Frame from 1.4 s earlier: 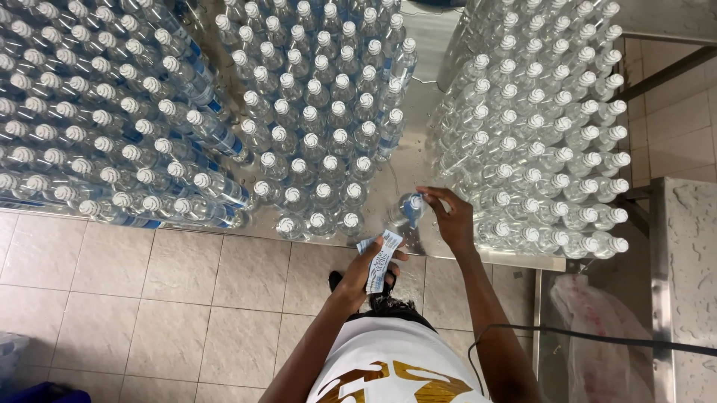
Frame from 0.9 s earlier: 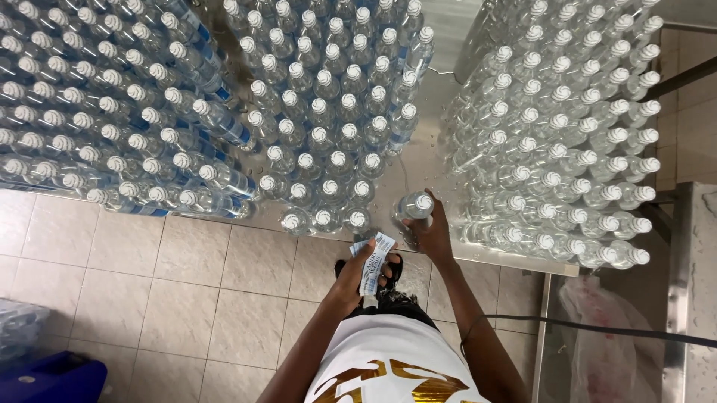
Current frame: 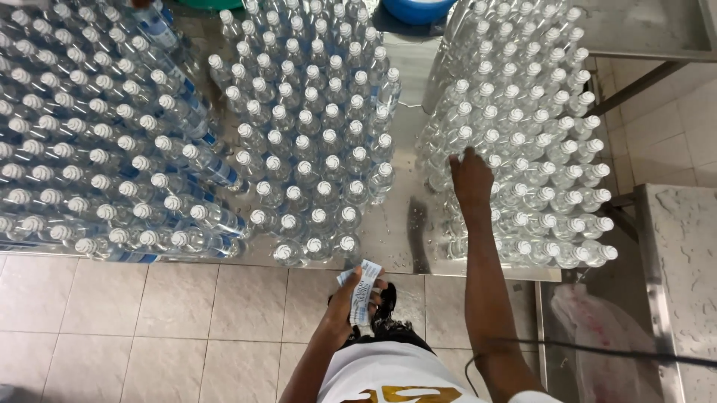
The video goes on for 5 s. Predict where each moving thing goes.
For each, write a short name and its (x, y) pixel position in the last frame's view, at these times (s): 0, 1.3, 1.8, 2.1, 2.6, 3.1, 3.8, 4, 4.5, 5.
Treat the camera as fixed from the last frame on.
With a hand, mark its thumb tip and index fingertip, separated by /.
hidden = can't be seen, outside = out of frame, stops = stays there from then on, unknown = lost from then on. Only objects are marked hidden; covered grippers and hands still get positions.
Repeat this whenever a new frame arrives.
stack of blue and white label sleeves: (363, 292) (383, 289) (380, 283) (380, 279) (379, 275) (369, 278) (347, 297) (352, 301) (365, 301) (391, 305)
clear white-capped water bottle: (462, 163) (414, 230) (414, 230) (414, 230) (414, 230) (410, 229) (379, 204) stops
clear white-capped water bottle: hidden hidden hidden hidden hidden hidden hidden (458, 134) (411, 245) (417, 252)
blue and white label sleeve: hidden (416, 227) (419, 225) (416, 222) (414, 229) (407, 232) (377, 212) stops
left hand: (357, 270)/(382, 270) (380, 266)/(403, 267) (376, 260)/(398, 261) (376, 255)/(398, 257) (374, 252)/(397, 253) (364, 257)/(386, 257) (341, 275)/(367, 272) (346, 281)/(372, 279) (366, 277)/(393, 282) (392, 282)/(416, 288)
right hand: (452, 158)/(463, 161) (430, 215)/(427, 209) (433, 213)/(432, 205) (430, 210)/(427, 202) (428, 234)/(430, 214) (403, 242)/(421, 216) (437, 187)/(441, 182) (451, 129)/(471, 120) (410, 230)/(424, 226) (421, 265)/(430, 240)

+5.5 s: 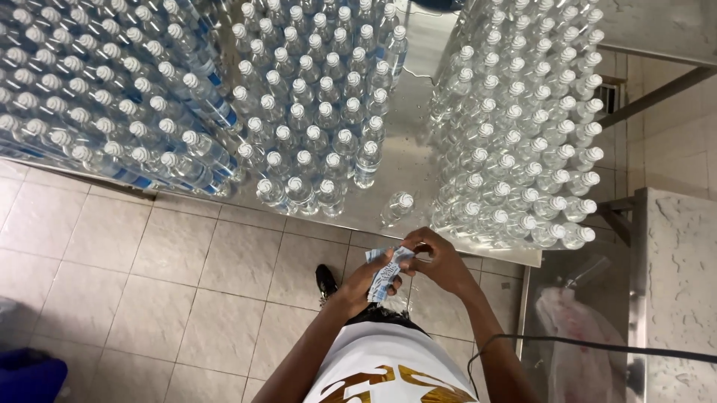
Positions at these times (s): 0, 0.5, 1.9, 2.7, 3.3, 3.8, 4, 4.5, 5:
stack of blue and white label sleeves: (385, 274) (374, 268) (316, 255) (360, 251) (377, 259) (359, 253) (353, 259) (334, 267) (322, 268)
blue and white label sleeve: hidden (408, 208) (354, 190) stops
left hand: (392, 249)/(410, 260) (374, 246)/(397, 250) (312, 229)/(340, 237) (364, 226)/(389, 240) (383, 230)/(401, 246) (355, 230)/(381, 236) (349, 235)/(376, 240) (331, 244)/(357, 248) (317, 243)/(344, 249)
right hand: (400, 263)/(402, 243) (422, 213)/(424, 203) (383, 210)/(397, 190) (398, 209)/(416, 188) (398, 240)/(401, 230) (412, 184)/(414, 175) (411, 199)/(416, 182) (390, 200)/(425, 167) (382, 205)/(404, 187)

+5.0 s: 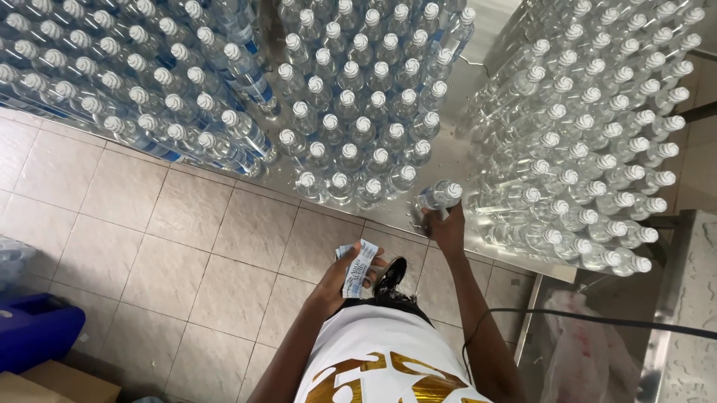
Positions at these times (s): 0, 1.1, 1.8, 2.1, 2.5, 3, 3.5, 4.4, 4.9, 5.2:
stack of blue and white label sleeves: (358, 269) (384, 266) (440, 202) (448, 209) (431, 200) (401, 189) (384, 186) (388, 164) (379, 174) (375, 173)
clear white-capped water bottle: (438, 198) (390, 203) (390, 203) (390, 203) (390, 203) hidden hidden hidden hidden hidden
clear white-capped water bottle: hidden (521, 86) (469, 153) (469, 153) (469, 153) (469, 153) (465, 153) (457, 60) stops
clear white-capped water bottle: hidden hidden hidden hidden hidden hidden hidden hidden (507, 22) (489, 36)
blue and white label sleeve: (437, 198) (387, 205) hidden hidden hidden hidden hidden hidden hidden hidden
blue and white label sleeve: hidden hidden hidden hidden (470, 170) (477, 140) (464, 152) (450, 73) stops
left hand: (357, 244)/(381, 249) (390, 242)/(412, 258) (446, 176)/(466, 195) (459, 182)/(472, 203) (448, 171)/(458, 187) (409, 163)/(430, 178) (390, 163)/(413, 180) (389, 138)/(413, 152) (379, 152)/(403, 163) (376, 149)/(398, 160)
right hand: (422, 205)/(447, 188) (525, 73)/(552, 65) (469, 171)/(478, 149) (468, 199)/(472, 177) (484, 179)/(493, 165) (484, 159)/(497, 142) (449, 163)/(480, 149) (513, 53)/(562, 51) (490, 48)/(523, 38) (477, 52)/(508, 54)

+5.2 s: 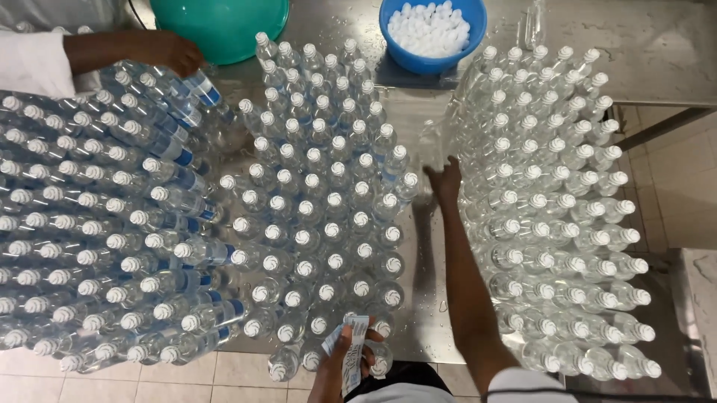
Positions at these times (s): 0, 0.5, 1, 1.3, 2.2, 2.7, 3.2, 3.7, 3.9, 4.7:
stack of blue and white label sleeves: (352, 349) (372, 357) (386, 363) (393, 374) (387, 370) (380, 365) (379, 360) (372, 360) (370, 362) (358, 348)
clear white-capped water bottle: (430, 148) (436, 217) (440, 247) (440, 247) (440, 247) (440, 247) (440, 247) (441, 242) (441, 240) (412, 214)
blue and white label sleeve: hidden hidden hidden hidden (409, 389) (449, 268) (451, 261) (438, 257) (434, 255) (409, 226)
left hand: (346, 326)/(373, 319) (369, 337)/(398, 332) (383, 338)/(417, 338) (403, 350)/(423, 359) (397, 344)/(420, 353) (381, 341)/(411, 338) (379, 337)/(408, 334) (371, 338)/(401, 335) (368, 340)/(397, 336) (353, 325)/(383, 320)
right hand: (424, 164)/(453, 156) (425, 238)/(451, 221) (433, 277)/(463, 259) (408, 347)/(409, 329) (431, 328)/(432, 313) (465, 242)/(466, 230) (441, 252)/(471, 221) (425, 248)/(458, 223) (421, 249)/(443, 231) (473, 153)/(482, 137)

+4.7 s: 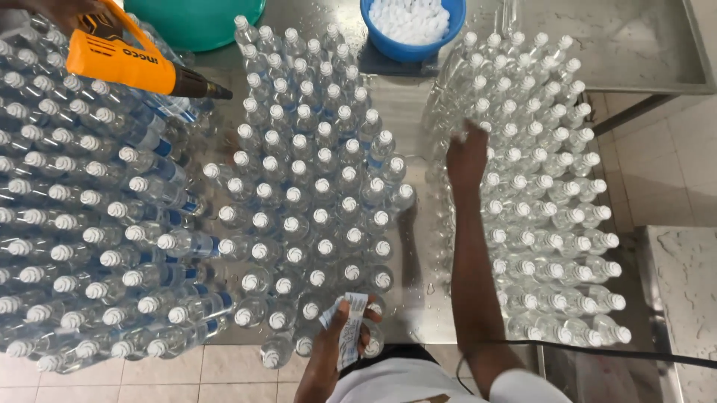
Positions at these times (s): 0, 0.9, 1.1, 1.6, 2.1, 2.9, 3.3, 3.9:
stack of blue and white label sleeves: (350, 327) (365, 310) (375, 322) (387, 350) (391, 354) (390, 334) (383, 334) (383, 328)
clear white-capped water bottle: hidden (419, 166) (422, 222) (427, 250) stops
left hand: (344, 304)/(373, 300) (358, 288)/(389, 283) (371, 297)/(405, 297) (395, 320)/(418, 326) (408, 333)/(423, 347) (397, 314)/(419, 312) (387, 313)/(410, 312) (389, 307)/(411, 308)
right hand: (455, 136)/(464, 120) (422, 149)/(431, 143) (429, 213)/(436, 208) (408, 319)/(408, 295) (414, 334)/(417, 319) (456, 242)/(457, 231) (458, 251)/(453, 239) (426, 259)/(451, 232)

